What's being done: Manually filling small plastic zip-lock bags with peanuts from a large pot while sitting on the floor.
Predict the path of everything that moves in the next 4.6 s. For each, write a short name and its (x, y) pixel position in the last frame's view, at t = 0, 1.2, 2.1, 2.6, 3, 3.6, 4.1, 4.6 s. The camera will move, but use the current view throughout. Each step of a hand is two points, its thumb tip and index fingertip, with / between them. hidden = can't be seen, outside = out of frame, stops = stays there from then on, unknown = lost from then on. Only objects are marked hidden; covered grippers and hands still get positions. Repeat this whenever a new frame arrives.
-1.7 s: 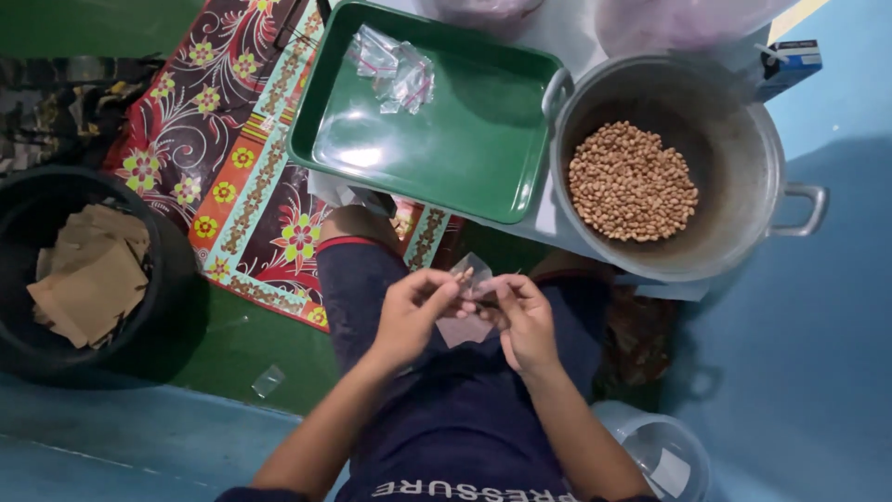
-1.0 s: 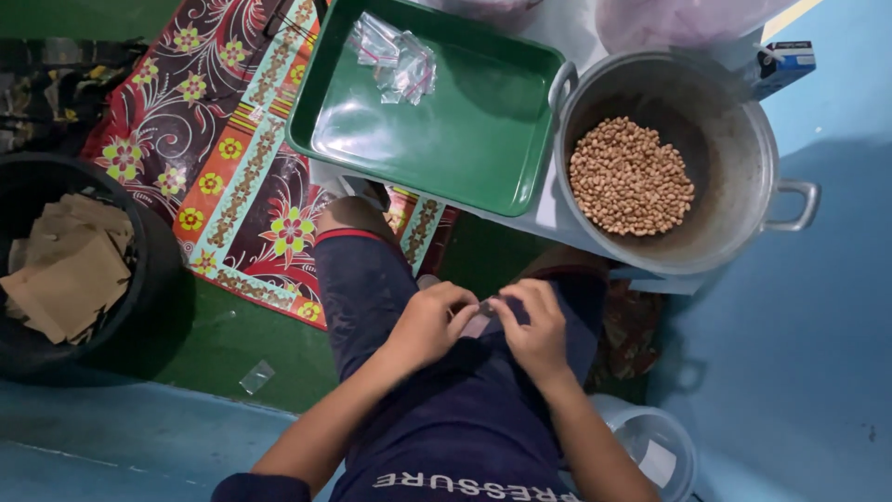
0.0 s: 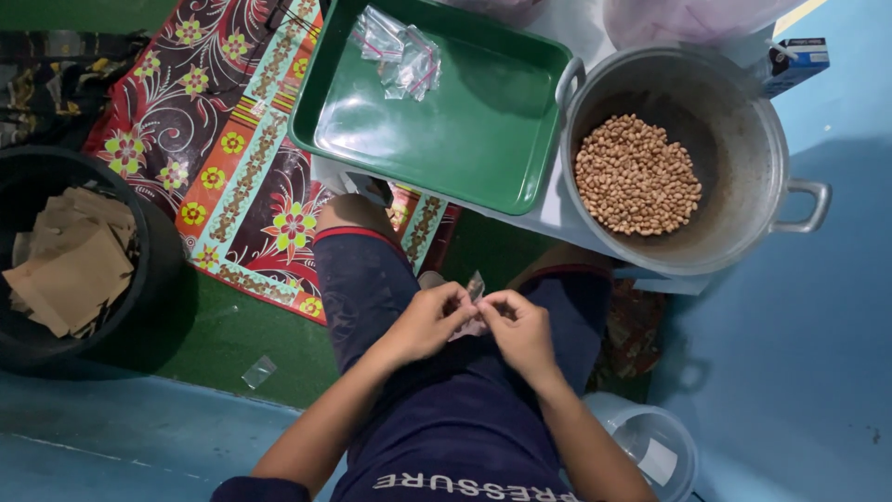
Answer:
small clear zip-lock bag: (474, 298) (482, 308) (674, 163) (676, 139) hidden hidden hidden hidden
small clear zip-lock bag: hidden hidden hidden hidden hidden hidden (373, 34) (479, 272)
left hand: (472, 312)/(468, 314) (468, 309)/(459, 300) (462, 312)/(460, 309) (458, 305)/(457, 305) (452, 305)/(450, 301) (391, 106)/(390, 74) (389, 65)/(386, 62) (469, 289)/(454, 258)
right hand: (479, 308)/(479, 307) (517, 301)/(512, 294) (709, 157)/(713, 141) (730, 134)/(727, 96) outside/(840, 4) (532, 318)/(522, 292) (530, 323)/(520, 301) (498, 271)/(491, 258)

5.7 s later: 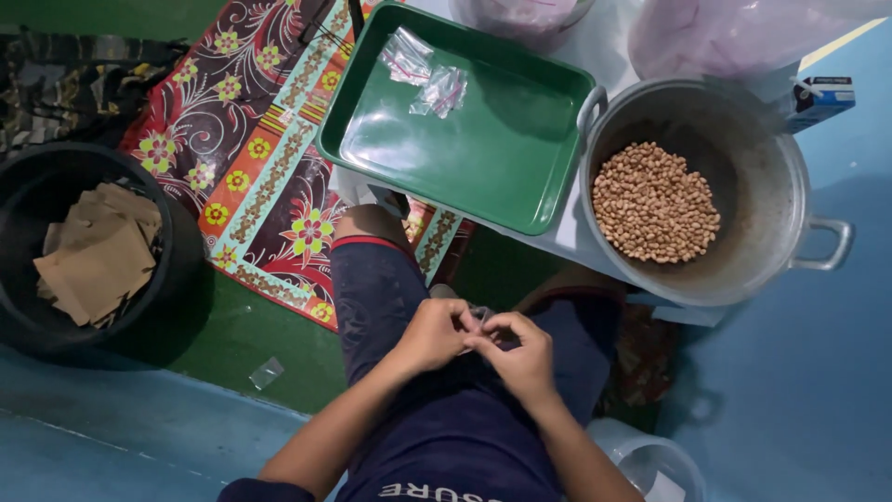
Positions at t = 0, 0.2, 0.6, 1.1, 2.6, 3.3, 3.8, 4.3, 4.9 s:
small clear zip-lock bag: (481, 319) (477, 308) (481, 308) (492, 323) (482, 331) (718, 181) (730, 121) hidden hidden
left hand: (480, 344)/(473, 333) (482, 343)/(477, 337) (482, 342)/(478, 338) (484, 325)/(478, 333) (469, 324)/(476, 314) (482, 335)/(487, 317) (467, 339)/(472, 320) (465, 330)/(471, 315) (446, 103)/(436, 89)
right hand: (465, 343)/(485, 331) (475, 334)/(487, 327) (477, 335)/(485, 328) (491, 322)/(494, 317) (513, 322)/(506, 315) (757, 179)/(762, 170) (789, 123)/(790, 103) (864, 78)/(877, 24) (493, 376)/(479, 343)

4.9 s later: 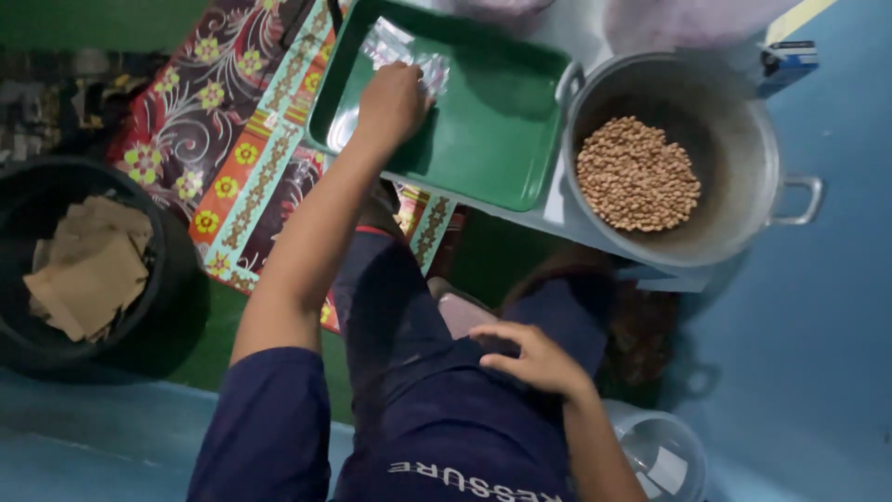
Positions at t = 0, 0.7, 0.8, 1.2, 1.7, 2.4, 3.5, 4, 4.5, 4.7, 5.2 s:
small clear zip-lock bag: hidden (433, 183) (446, 239) (496, 299) (484, 304) (483, 304) (668, 129) (676, 151) hidden hidden hidden
clear plastic bucket with label: (499, 11) (499, 11) (499, 11) (499, 11) (499, 11) (499, 11) (499, 11) (500, 10) (500, 9) outside outside
left hand: (427, 100)/(417, 86) (430, 196)/(427, 186) (443, 244)/(449, 237) (485, 317)/(482, 311) (490, 327)/(483, 316) (474, 311)/(477, 305) (540, 52)/(530, 22) unknown
right hand: (489, 365)/(474, 334) (490, 323)/(492, 306) (486, 326)/(490, 309) (481, 316)/(490, 308) (490, 313)/(492, 309) (490, 324)/(494, 318) (700, 142)/(708, 123) (741, 138)/(722, 113) unknown

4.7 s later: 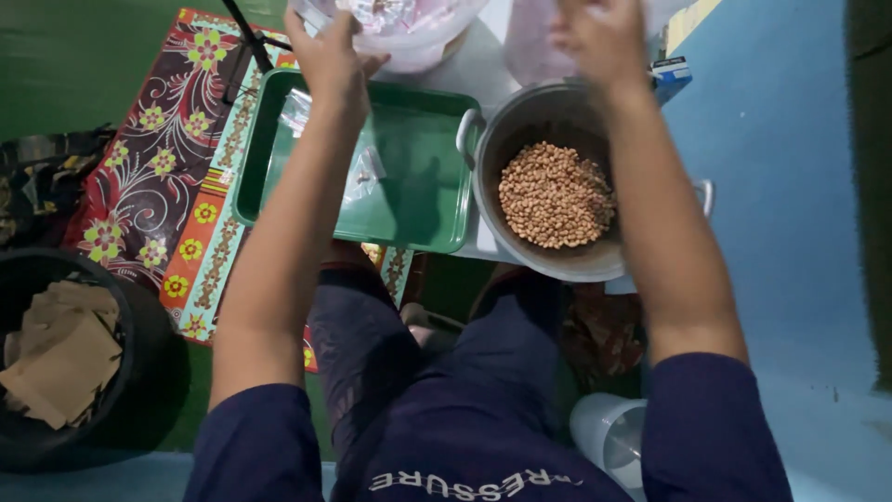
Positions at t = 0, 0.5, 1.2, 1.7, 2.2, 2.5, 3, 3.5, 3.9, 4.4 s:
clear plastic bucket with label: (397, 28) (404, 31) (403, 18) outside (383, 1) (377, 72) stops
bunch of clear zip-lock bags: (390, 14) (390, 14) (423, 2) (383, 24) (331, 52) (292, 73) (347, 153) (326, 160) stops
small clear zip-lock bag: hidden hidden hidden hidden hidden hidden hidden hidden (272, 188) (401, 356)
left hand: (347, 20)/outside (389, 30)/outside (428, 29)/(414, 9) unknown
right hand: outside (491, 23)/outside (495, 30)/outside outside outside (469, 161)/(477, 107) (454, 355)/(455, 333) (432, 376)/(435, 352) (429, 369)/(429, 339) (418, 363)/(419, 353)

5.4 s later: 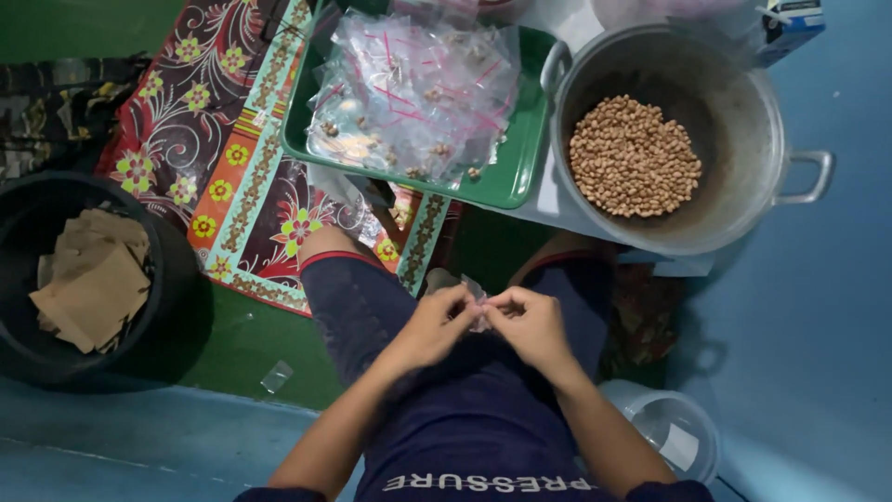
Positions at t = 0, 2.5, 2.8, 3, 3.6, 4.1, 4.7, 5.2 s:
small clear zip-lock bag: hidden hidden hidden hidden hidden (436, 112) (455, 284) (485, 268)
left hand: (483, 309)/(477, 316) (466, 322)/(461, 311) (461, 315)/(458, 308) (460, 250)/(450, 238) (416, 138)/(417, 110) (429, 112)/(431, 108) (449, 289)/(444, 271) (464, 280)/(461, 272)

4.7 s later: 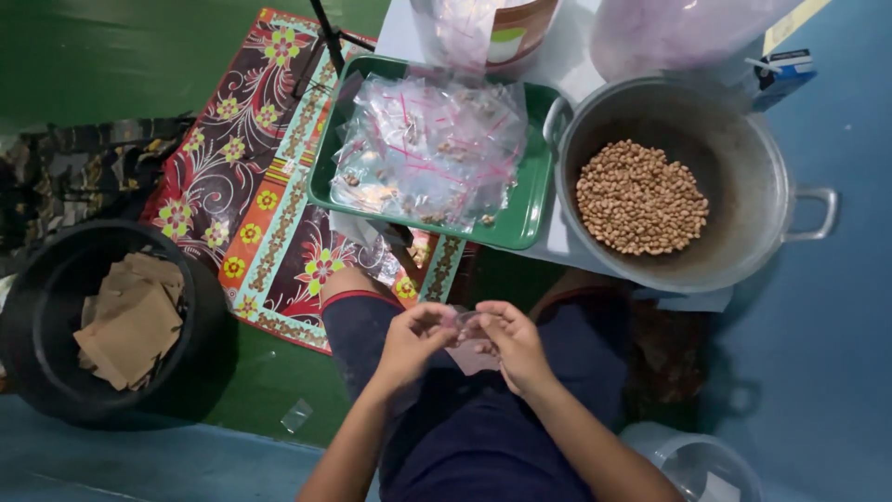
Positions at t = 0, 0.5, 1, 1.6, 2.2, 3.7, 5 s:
small clear zip-lock bag: (464, 326) (493, 311) (478, 323) (478, 341) (484, 334) (698, 236) hidden
left hand: (458, 332)/(453, 314) (472, 323)/(470, 314) (479, 353)/(472, 344) (476, 341)/(472, 350) (479, 343)/(476, 353) (477, 346)/(477, 336) (456, 347)/(456, 335)
right hand: (483, 320)/(480, 306) (521, 308)/(527, 293) (468, 349)/(479, 341) (480, 339)/(479, 342) (486, 343)/(493, 351) (762, 254)/(764, 255) (738, 105)/(715, 75)

